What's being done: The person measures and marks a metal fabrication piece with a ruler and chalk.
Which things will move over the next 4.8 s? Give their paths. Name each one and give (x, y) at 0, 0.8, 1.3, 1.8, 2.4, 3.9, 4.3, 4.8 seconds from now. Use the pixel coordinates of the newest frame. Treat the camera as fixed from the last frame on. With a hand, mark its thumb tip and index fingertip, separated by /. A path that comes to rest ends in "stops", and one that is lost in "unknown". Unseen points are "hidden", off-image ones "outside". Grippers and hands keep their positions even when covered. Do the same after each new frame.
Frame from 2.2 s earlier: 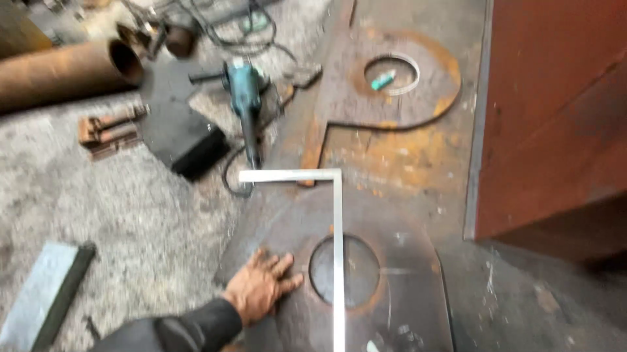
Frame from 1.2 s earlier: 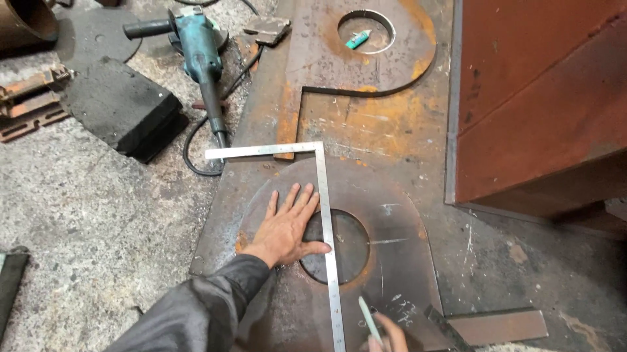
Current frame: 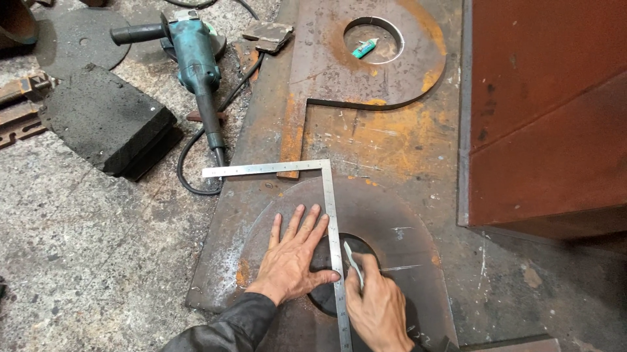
L-shaped steel square ruler: (333, 233) (294, 241) (294, 243) (296, 236) stops
white chalk stick: (355, 265) (361, 339) outside (360, 340) (360, 341) (358, 336) outside outside
left hand: (339, 284)/(325, 217) (289, 292)/(262, 242) (291, 326)/(265, 254) (293, 325)/(268, 252) (292, 326)/(268, 252) (293, 325)/(269, 252) (293, 324)/(270, 253) (295, 330)/(271, 257)
right hand: (353, 271)/(357, 257) (363, 348)/(366, 330) outside/(370, 335) outside/(364, 326) outside/(364, 325) outside/(360, 327) outside outside

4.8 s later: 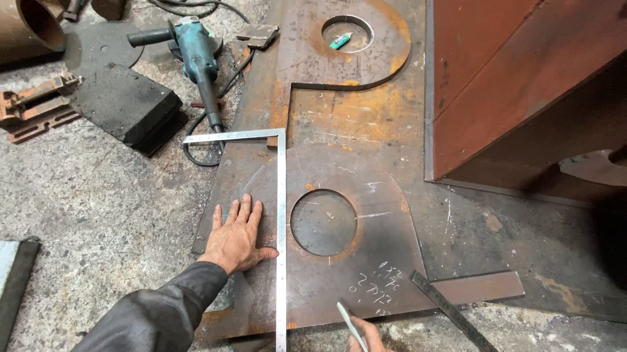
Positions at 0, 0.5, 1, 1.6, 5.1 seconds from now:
L-shaped steel square ruler: (281, 191) (281, 191) (281, 191) (281, 191) (267, 191)
white chalk stick: (352, 326) (340, 271) (338, 270) (340, 199) (336, 281)
left hand: (278, 256)/(259, 201) (277, 253)/(258, 199) (277, 253)/(258, 199) (277, 252)/(258, 197) (262, 226)/(244, 192)
right hand: (356, 332)/(360, 314) (344, 284)/(343, 265) (341, 283)/(340, 267) (339, 201)/(341, 199) (339, 288)/(341, 280)

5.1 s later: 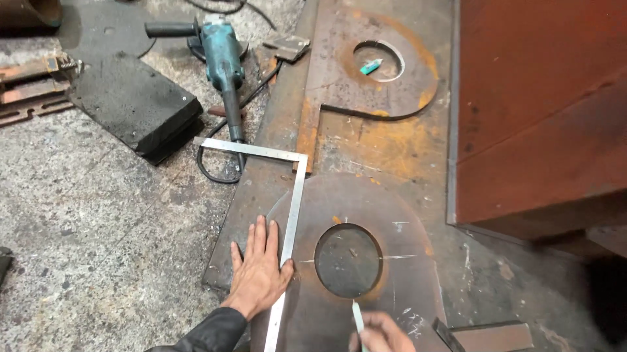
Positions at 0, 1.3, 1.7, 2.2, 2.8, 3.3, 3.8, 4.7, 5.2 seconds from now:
L-shaped steel square ruler: (293, 221) (300, 206) stops
white chalk stick: (360, 323) (357, 233) (352, 235) (353, 233) (345, 235) (350, 233) (342, 237) (336, 242) (332, 242)
right hand: (365, 333)/(363, 321) (355, 224)/(349, 227) (351, 225)/(344, 227) (352, 225)/(347, 227) (343, 227)/(337, 228) (349, 225)/(345, 227) (340, 228)/(335, 230) (333, 234)/(329, 235) (330, 236)/(325, 239)

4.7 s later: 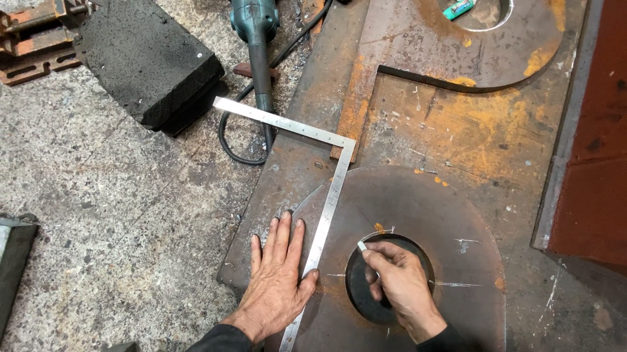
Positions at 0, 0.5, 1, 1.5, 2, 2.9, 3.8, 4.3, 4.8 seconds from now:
L-shaped steel square ruler: (327, 215) (327, 215) (327, 215) (327, 215) (327, 215) (327, 215) (327, 215) (302, 203) (377, 148)
white chalk stick: (371, 262) (366, 262) (362, 268) (362, 272) (361, 278) (391, 265) (395, 264) (355, 309) (380, 317)
left hand: (314, 274)/(298, 224) (313, 274)/(297, 223) (313, 274)/(297, 222) (313, 275)/(297, 223) (312, 274)/(296, 222) (314, 273)/(298, 221) (310, 271)/(293, 221) (279, 260)/(264, 238) (310, 232)/(302, 220)
right hand: (368, 253)/(364, 250) (363, 255)/(358, 256) (358, 264)/(353, 263) (356, 267)/(355, 265) (355, 276)/(351, 274) (393, 247)/(382, 243) (401, 246)/(389, 241) (366, 289)/(359, 284) (382, 318)/(375, 309)

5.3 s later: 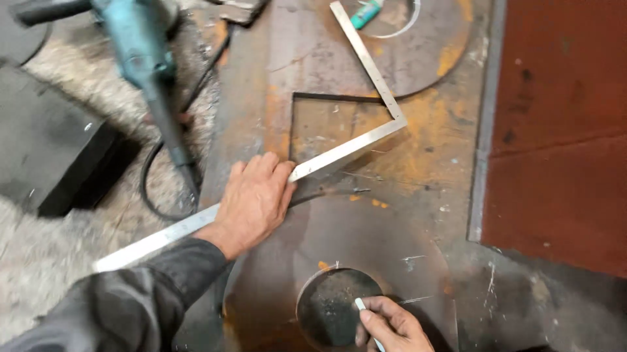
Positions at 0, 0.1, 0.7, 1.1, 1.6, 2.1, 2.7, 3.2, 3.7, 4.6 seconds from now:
white chalk stick: (370, 324) (357, 324) (323, 314) (324, 301) (321, 300) (322, 299) (329, 298) (330, 301) (340, 304) (346, 311)
left hand: (295, 193)/(294, 173) (310, 198)/(310, 165) (333, 225)/(343, 199) (336, 225)/(346, 200) stops
right hand: (364, 313)/(359, 310) (354, 321)/(351, 317) (321, 307)/(317, 305) (321, 294)/(314, 293) (318, 293)/(313, 294) (318, 291)/(314, 294) (329, 291)/(328, 293) (330, 292)/(325, 292) (341, 288)/(336, 291) (350, 294)/(342, 294)

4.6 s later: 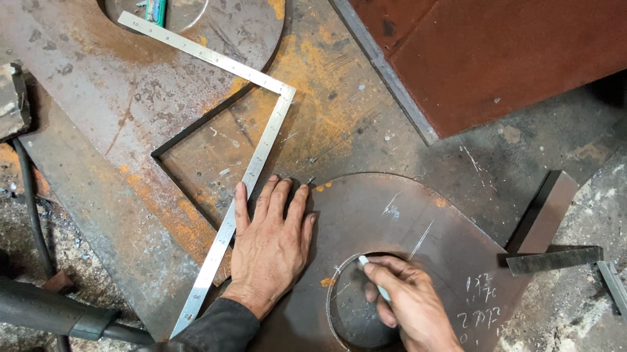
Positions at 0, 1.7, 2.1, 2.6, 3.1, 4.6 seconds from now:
right hand: (368, 264)/(362, 268) (383, 253)/(373, 258) (373, 252)/(362, 257) (385, 256)/(375, 256) (379, 254)/(369, 254) (392, 256)/(383, 252)

